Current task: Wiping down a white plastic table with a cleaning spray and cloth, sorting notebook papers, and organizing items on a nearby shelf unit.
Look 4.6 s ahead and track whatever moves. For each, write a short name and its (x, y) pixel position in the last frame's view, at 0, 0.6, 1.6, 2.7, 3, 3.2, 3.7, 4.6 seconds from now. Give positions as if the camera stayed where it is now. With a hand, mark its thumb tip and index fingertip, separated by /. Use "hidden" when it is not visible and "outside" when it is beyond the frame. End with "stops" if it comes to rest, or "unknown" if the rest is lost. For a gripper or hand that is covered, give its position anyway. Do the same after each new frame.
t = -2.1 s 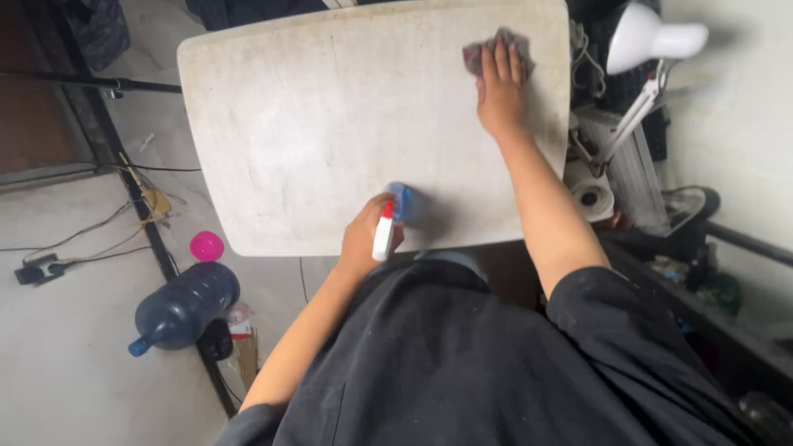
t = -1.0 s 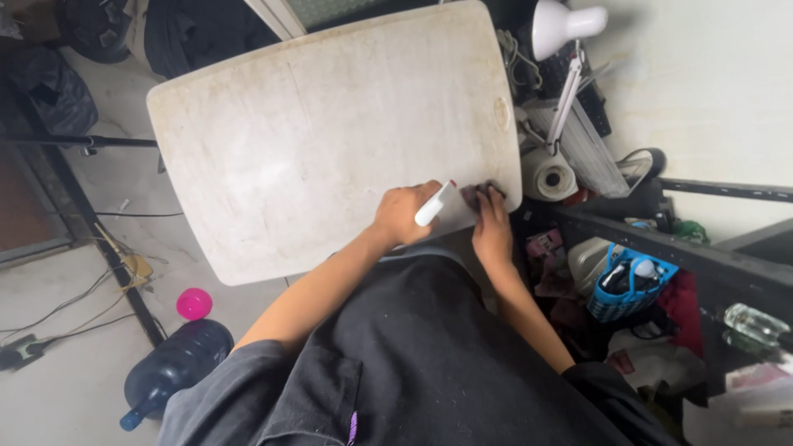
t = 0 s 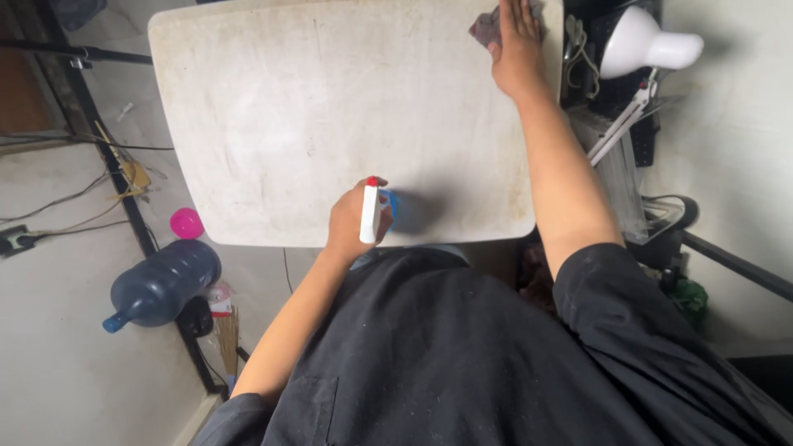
blue spray bottle with white and red trigger: (377, 209) (377, 237) (293, 236) (298, 228) (283, 231) (248, 242) (189, 238) (180, 242)
grey-purple cleaning cloth: (502, 26) (469, 220) (459, 119) (454, 160) (501, 26) outside (340, 19) (224, 151)
left hand: (386, 210)/(385, 185) (388, 244)/(390, 222) (303, 238)/(286, 219) (309, 231)/(302, 220) (292, 233)/(279, 223) (255, 241)/(242, 237) (202, 241)/(180, 220) (192, 245)/(183, 229)
right hand: (492, 46)/outside (467, 238)/(468, 212) (436, 134)/(453, 106) (456, 182)/(440, 167) (490, 50)/(499, 15) (458, 22)/outside (326, 52)/(325, 12) (257, 174)/(223, 172)

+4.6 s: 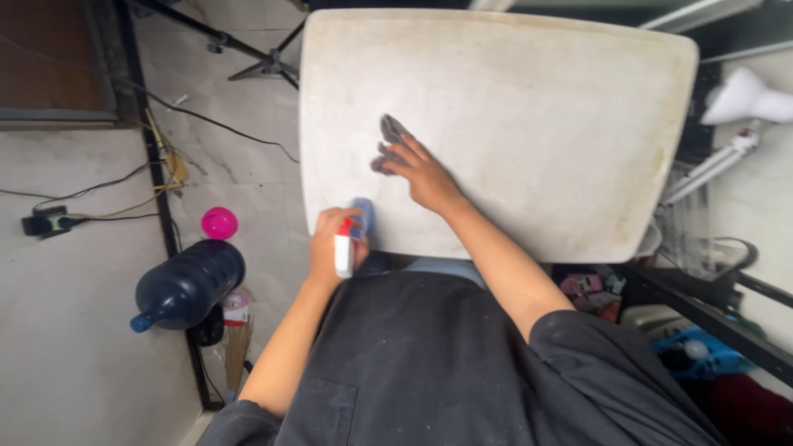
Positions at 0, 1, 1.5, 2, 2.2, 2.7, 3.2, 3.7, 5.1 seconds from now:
blue spray bottle with white and red trigger: (352, 233) (373, 247) (398, 267) (498, 312) (580, 394) outside outside outside outside
grey-purple cleaning cloth: (390, 145) (532, 153) (466, 224) (502, 272) (524, 291) (547, 369) (587, 412) (707, 442) outside
left hand: (361, 237)/(360, 220) (363, 224)/(356, 218) (404, 258)/(379, 220) (487, 292)/(475, 260) (550, 359)/(547, 316) outside outside outside outside
right hand: (417, 173)/(385, 166) (531, 196)/(535, 171) (483, 289)/(472, 267) (536, 352)/(555, 336) (575, 394)/(587, 386) outside outside outside outside

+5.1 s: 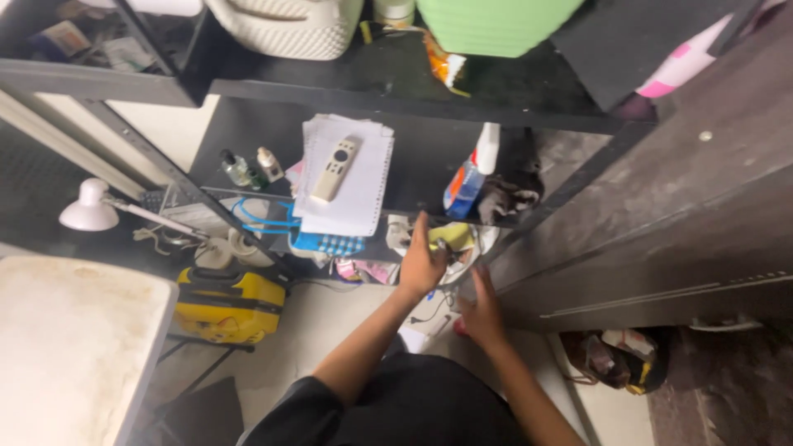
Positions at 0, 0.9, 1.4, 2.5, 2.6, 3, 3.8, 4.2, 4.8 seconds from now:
white remote control: (336, 168) (336, 168) (336, 168) (382, 200) (382, 201) (377, 216) (304, 434) outside outside
stack of white notebook papers: (343, 176) (343, 176) (343, 176) (389, 209) (390, 209) (386, 221) (310, 430) outside outside
left hand: (442, 250)/(420, 213) (303, 360)/(303, 341) (327, 289)/(315, 266) (359, 231)/(361, 213) (360, 231)/(364, 214) (358, 243)/(358, 216) (312, 435)/(316, 412) outside outside
right hand: (461, 296)/(473, 268) (381, 344)/(381, 326) (411, 247)/(423, 234) (424, 230)/(424, 216) (424, 232)/(424, 218) (420, 250)/(419, 234) (366, 436)/(368, 410) outside outside

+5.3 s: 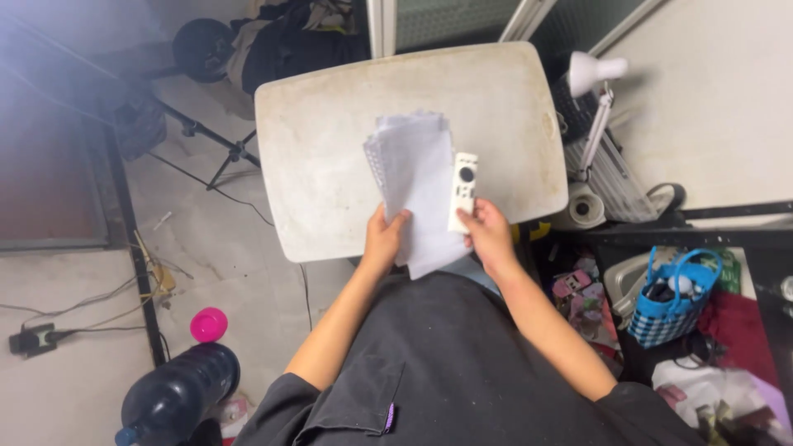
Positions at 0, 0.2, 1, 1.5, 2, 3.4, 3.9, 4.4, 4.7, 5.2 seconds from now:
white remote control: (463, 191) (472, 172) (456, 165) (497, 161) (480, 149) stops
stack of white notebook papers: (415, 188) (389, 170) (378, 151) (385, 153) (382, 165) (341, 178) (332, 176) (332, 166) (343, 166) (365, 164)
white notebook sheets: hidden hidden hidden hidden hidden (396, 192) (396, 177) (442, 160) (436, 155) (423, 191)
left hand: (406, 212)/(406, 200) (380, 191)/(378, 180) (371, 171)/(369, 164) (378, 170)/(375, 163) (386, 178)/(376, 167) (339, 196)/(340, 194) (334, 192)/(335, 189) (310, 180)/(309, 175) (326, 179)/(326, 174) (346, 175)/(346, 171)
right hand: (459, 212)/(461, 204) (470, 190)/(467, 185) (458, 186)/(461, 173) (493, 183)/(508, 173) (420, 169)/(422, 162) (407, 191)/(405, 187) (414, 180)/(412, 180) (459, 175)/(461, 171) (461, 176)/(475, 162) (405, 161)/(405, 157)

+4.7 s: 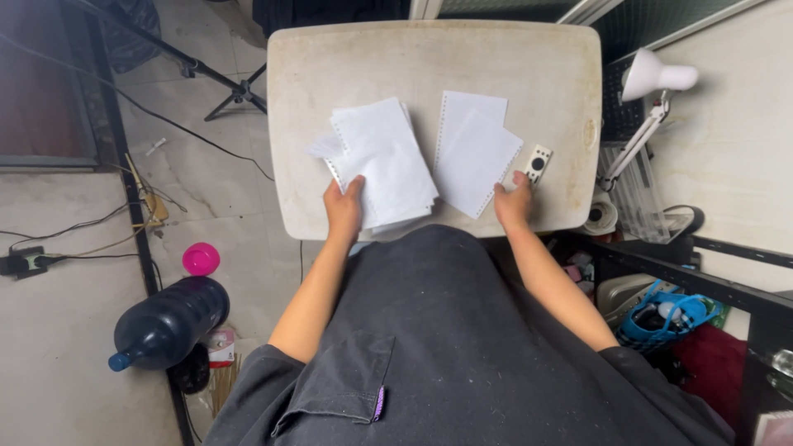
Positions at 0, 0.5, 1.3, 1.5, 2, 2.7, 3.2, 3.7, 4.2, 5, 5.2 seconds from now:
stack of white notebook papers: (378, 164) (403, 165) (367, 172) (369, 174) (399, 184) (319, 178) (320, 190) (320, 190) (327, 187) (365, 190) (369, 190)
white notebook sheets: (475, 152) (455, 194) (455, 194) (455, 194) hidden hidden hidden hidden hidden hidden hidden
white notebook sheets: hidden hidden (489, 148) (490, 149) (478, 128) stops
white notebook sheets: hidden hidden hidden hidden hidden (418, 130) (449, 157) (432, 138) (475, 153) (452, 120) (458, 118)
left hand: (359, 178)/(358, 169) (382, 179)/(381, 170) (337, 175)/(334, 166) (341, 174)/(336, 164) (378, 185)/(368, 174) (294, 186)/(290, 182) (295, 192)/(291, 186) (297, 192)/(292, 185) (305, 187)/(301, 182) (347, 193)/(349, 190) (354, 192)/(354, 188)
right hand: (498, 183)/(516, 171) (448, 171)/(448, 165) (511, 161)/(519, 146) (515, 168)/(541, 148) (432, 176)/(431, 168) (446, 140)/(446, 121) (483, 165)/(490, 148) (458, 145)/(463, 131) (493, 164)/(500, 147) (476, 145)/(493, 126) (478, 155)/(500, 134)

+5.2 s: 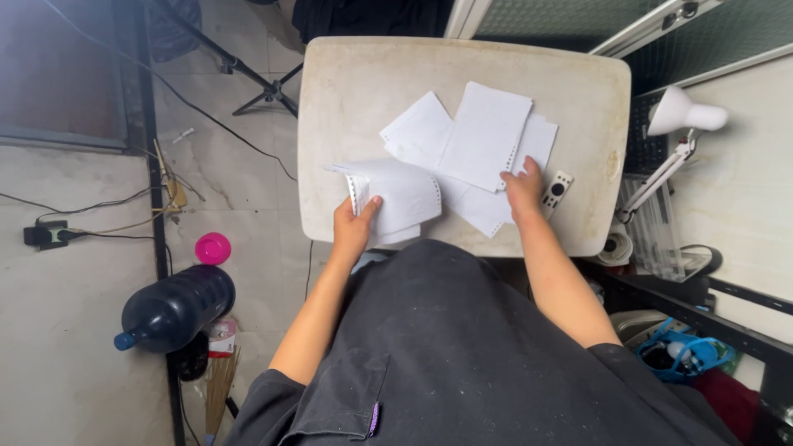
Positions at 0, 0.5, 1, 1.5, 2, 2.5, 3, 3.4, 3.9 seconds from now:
stack of white notebook papers: (393, 198) (414, 204) (371, 203) (260, 177) (319, 205) (387, 225) (398, 192) (371, 174) (403, 192)
white notebook sheets: hidden hidden hidden (412, 157) (415, 185) (415, 185) (415, 185) (415, 185) hidden
white notebook sheets: hidden hidden hidden hidden hidden hidden (489, 206) (481, 210) (472, 226)
left hand: (378, 199)/(378, 195) (401, 209)/(395, 199) (345, 190)/(349, 190) (227, 183)/(230, 174) (293, 192)/(297, 190) (379, 220)/(371, 208) (387, 177)/(382, 174) (350, 178)/(341, 172) (399, 197)/(387, 189)
right hand: (503, 174)/(526, 156) (456, 197)/(457, 180) (438, 184)/(436, 172) (421, 183)/(430, 161) (390, 236)/(391, 240) (428, 221)/(427, 213) (509, 222)/(512, 204) (502, 232)/(506, 210) (480, 231)/(494, 198)

